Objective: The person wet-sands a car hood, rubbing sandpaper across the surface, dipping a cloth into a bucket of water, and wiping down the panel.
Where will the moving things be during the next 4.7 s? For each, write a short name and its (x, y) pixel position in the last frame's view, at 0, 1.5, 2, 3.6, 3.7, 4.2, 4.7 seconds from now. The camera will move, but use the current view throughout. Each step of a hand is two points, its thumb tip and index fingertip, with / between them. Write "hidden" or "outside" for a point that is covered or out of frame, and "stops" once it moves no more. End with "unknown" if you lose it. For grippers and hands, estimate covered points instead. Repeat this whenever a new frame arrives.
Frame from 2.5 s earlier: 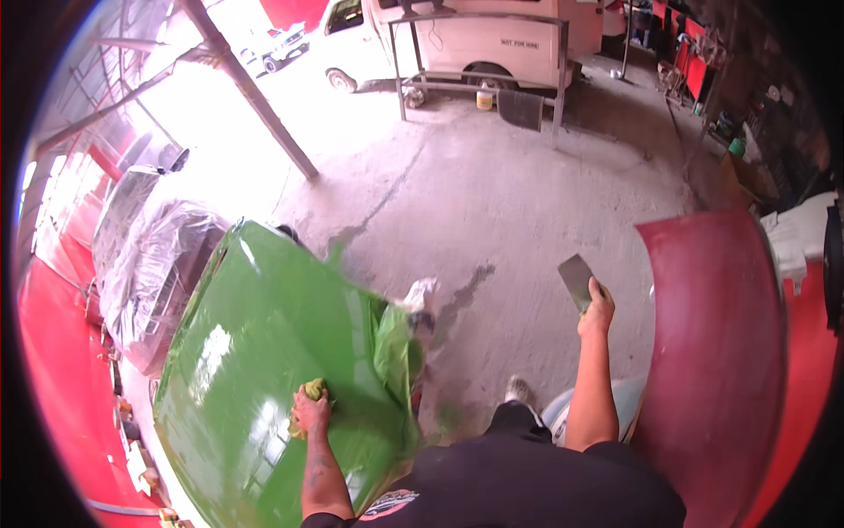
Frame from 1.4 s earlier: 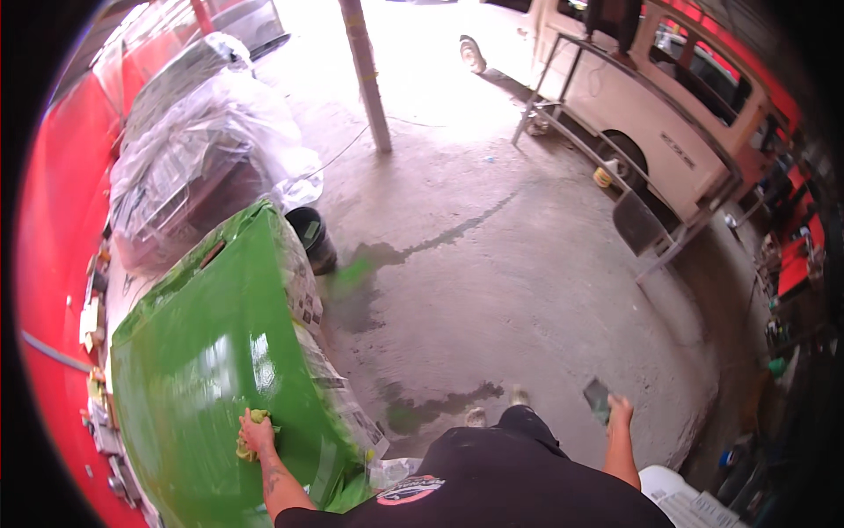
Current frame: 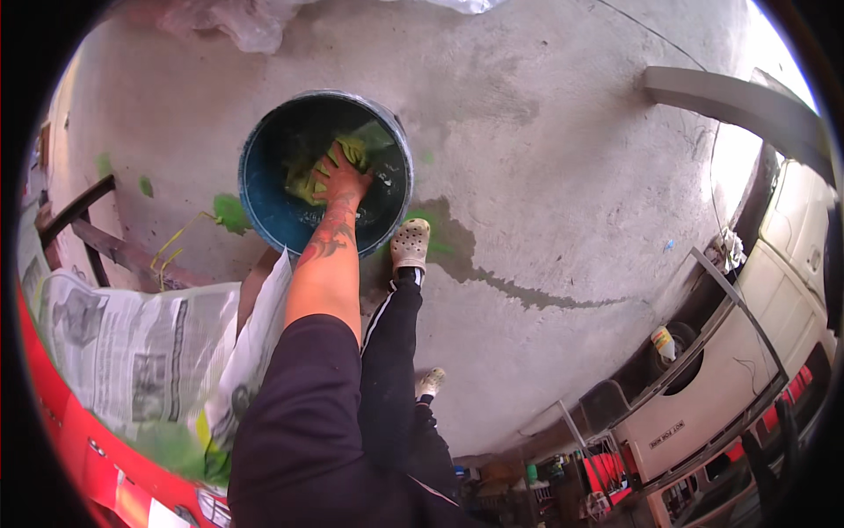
yellow-green cloth: (327, 169) (146, 499) (160, 503) (214, 476) stops
dark gray sandpaper: hidden (588, 394) hidden (111, 373) (107, 373) (84, 374) (150, 435)
left hand: (373, 173)/(335, 145) (137, 508)/(132, 500) (150, 508)/(148, 505) (225, 472)/(212, 483) stops
right hand: (530, 515)/(533, 510) (588, 406)/(592, 388) (193, 449)/(170, 438) (111, 385)/(102, 368) (139, 423)/(126, 414) (86, 383)/(75, 368) (155, 442)/(147, 435)

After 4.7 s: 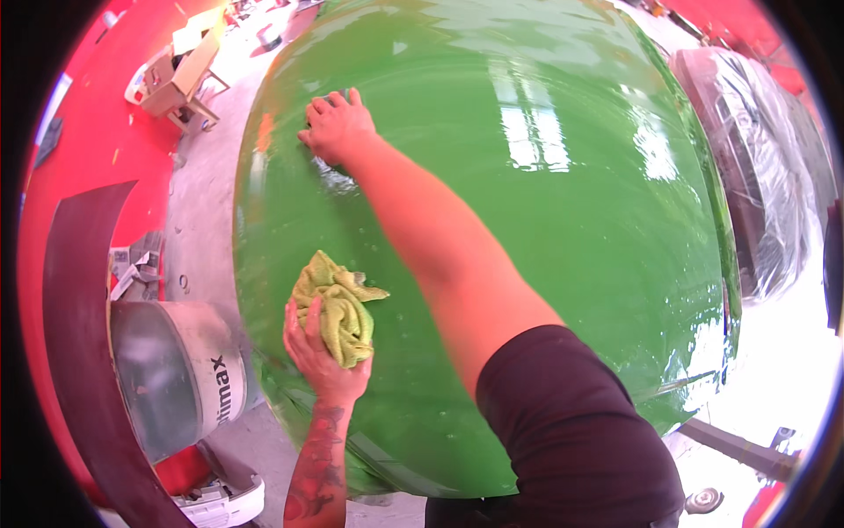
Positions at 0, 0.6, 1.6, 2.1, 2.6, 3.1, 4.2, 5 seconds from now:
yellow-green cloth: (338, 308) hidden (336, 298) (343, 293) (347, 287) (314, 267) (295, 258) (281, 249)
dark gray sandpaper: (327, 120) (532, 96) hidden hidden (620, 223) hidden (566, 327) (671, 337)
right hand: (311, 126)/(318, 109) (516, 88)/(520, 82) (307, 173)/(317, 138) (466, 150)/(486, 122) (606, 210)/(629, 190) (570, 277)/(599, 246) (540, 346)/(571, 312) (664, 344)/(669, 335)

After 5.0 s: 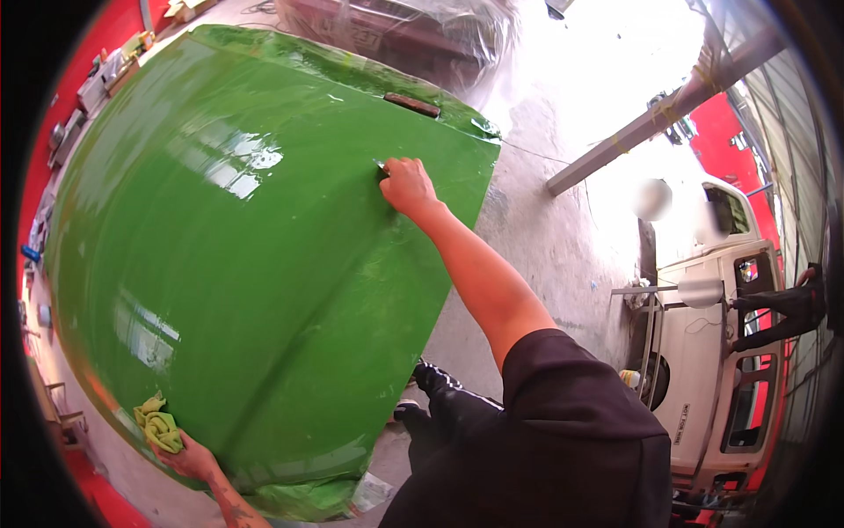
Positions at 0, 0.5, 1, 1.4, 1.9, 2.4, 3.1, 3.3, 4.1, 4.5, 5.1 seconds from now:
yellow-green cloth: (158, 425) (160, 430) (165, 443) (167, 453) (181, 435) (188, 451) (187, 455) (185, 453) (181, 442) (176, 444) (166, 429)
dark gray sandpaper: (392, 172) (218, 369) (238, 215) (220, 176) (120, 298) (262, 63) (133, 258) (204, 144) (277, 117) (268, 144) (231, 307)
left hand: (171, 431)/(150, 440) (176, 435)/(151, 443) (183, 448)/(157, 457) (184, 451)/(162, 466) (203, 436)/(172, 449) (210, 452)/(181, 465) (210, 458)/(180, 470) (207, 457)/(177, 470) (200, 443)/(173, 457) (195, 443)/(169, 458) (179, 429)/(158, 446)
right hand: (392, 182)/(391, 172) (218, 389)/(201, 380) (227, 228)/(215, 210) (229, 182)/(212, 180) (126, 307)/(123, 304) (261, 67)/(253, 63) (144, 248)/(139, 248) (210, 150)/(198, 148) (274, 131)/(265, 116) (280, 152)/(268, 145) (239, 319)/(221, 306)

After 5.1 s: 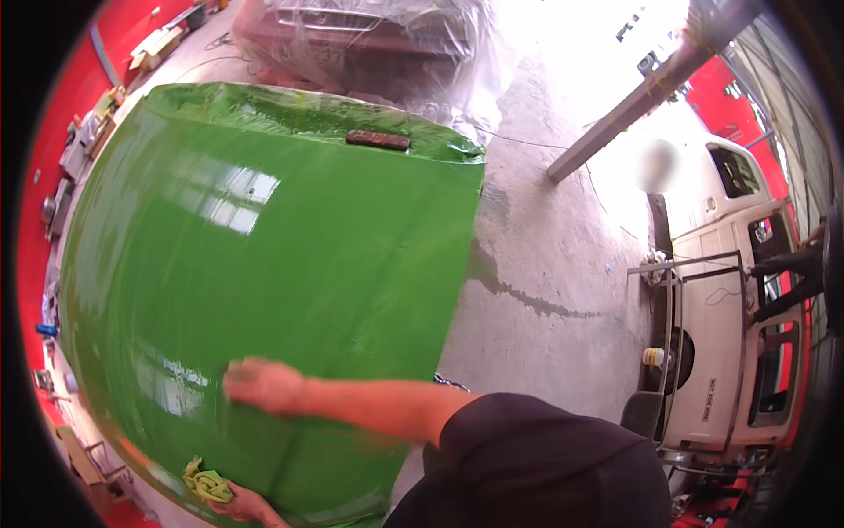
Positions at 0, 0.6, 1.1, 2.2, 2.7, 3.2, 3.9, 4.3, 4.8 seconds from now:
yellow-green cloth: (207, 483) (200, 468) (201, 466) (206, 474) (215, 472) (220, 463) (225, 464) stops
dark gray sandpaper: (243, 380) (264, 452) (270, 367) (382, 197) (387, 161) (426, 178) (231, 210) (178, 335) (200, 176)
left hand: (218, 482)/(203, 499) (212, 465)/(194, 480) (213, 462)/(193, 478) (222, 471)/(204, 490) (230, 474)/(212, 492) (242, 468)/(215, 481) (248, 469)/(219, 481) (252, 465)/(220, 474) (257, 464)/(222, 473)
right hand: (252, 390)/(233, 381) (266, 461)/(253, 454) (284, 388)/(264, 365) (381, 221)/(369, 199) (380, 180)/(373, 160) (424, 188)/(416, 171) (242, 224)/(228, 221) (189, 329)/(174, 320) (202, 192)/(193, 180)

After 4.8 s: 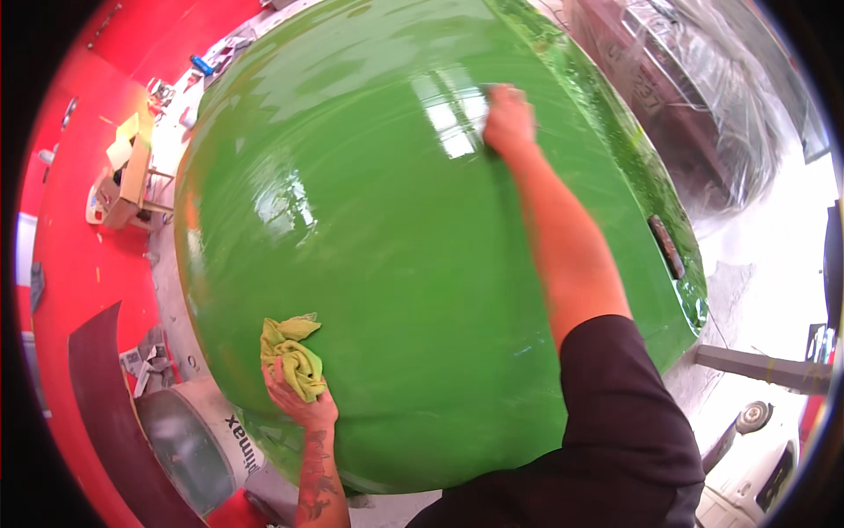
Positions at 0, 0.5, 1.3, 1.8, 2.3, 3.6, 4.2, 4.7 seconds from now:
yellow-green cloth: (293, 355) (295, 357) (295, 358) (292, 352) (297, 340) (291, 322) stops
dark gray sandpaper: (497, 98) (407, 95) (503, 87) (302, 221) (361, 214) (412, 369) (504, 349) (442, 360)
left hand: (314, 374)/(276, 358) (314, 382)/(276, 366) (323, 374)/(280, 358) (312, 372)/(275, 356) (314, 361)/(279, 346) (305, 339)/(268, 328) stops
right hand: (489, 114)/(486, 93) (405, 114)/(389, 102) (504, 98)/(495, 82) (323, 225)/(310, 211) (371, 241)/(367, 205) (389, 391)/(409, 348) (511, 365)/(513, 333) (453, 373)/(449, 344)

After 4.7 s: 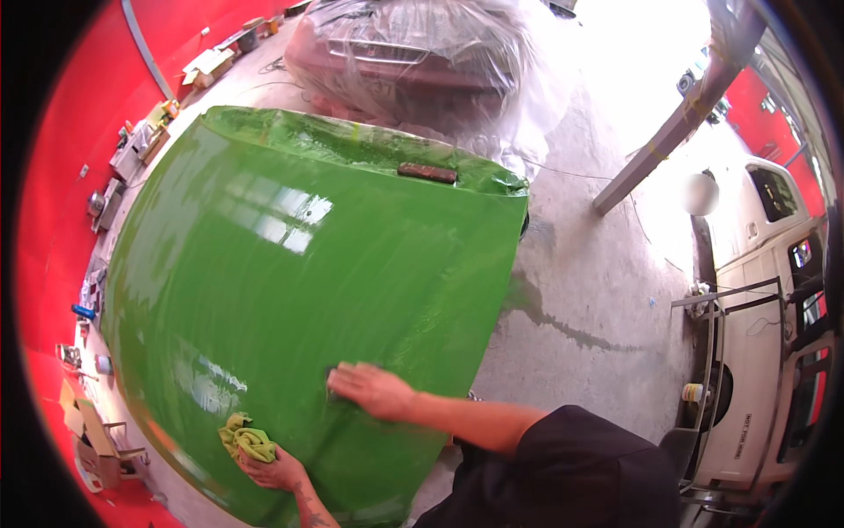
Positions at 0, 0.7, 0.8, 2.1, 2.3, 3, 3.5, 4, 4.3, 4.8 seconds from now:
yellow-green cloth: (247, 440) (247, 442) (249, 437) (257, 449) (257, 456) (261, 450) (258, 446) (254, 442) (254, 438) (252, 445)
dark gray sandpaper: (344, 381) (410, 245) (446, 210) (287, 263) (268, 294) (298, 236) (292, 379) (336, 424) (441, 207) (438, 201)
left hand: (267, 447)/(236, 452) (268, 448)/(238, 454) (268, 446)/(239, 451) (281, 455)/(247, 457) (281, 460)/(247, 463) (290, 455)/(250, 459) (286, 452)/(247, 455) (281, 448)/(244, 450) (280, 446)/(243, 446) (276, 454)/(242, 455)
right hand: (362, 385)/(337, 367) (417, 268)/(402, 248) (437, 232)/(428, 213) (301, 273)/(286, 260) (286, 287)/(271, 287) (311, 243)/(298, 242) (313, 375)/(292, 375) (349, 422)/(318, 414) (439, 229)/(430, 212) (443, 217)/(436, 201)

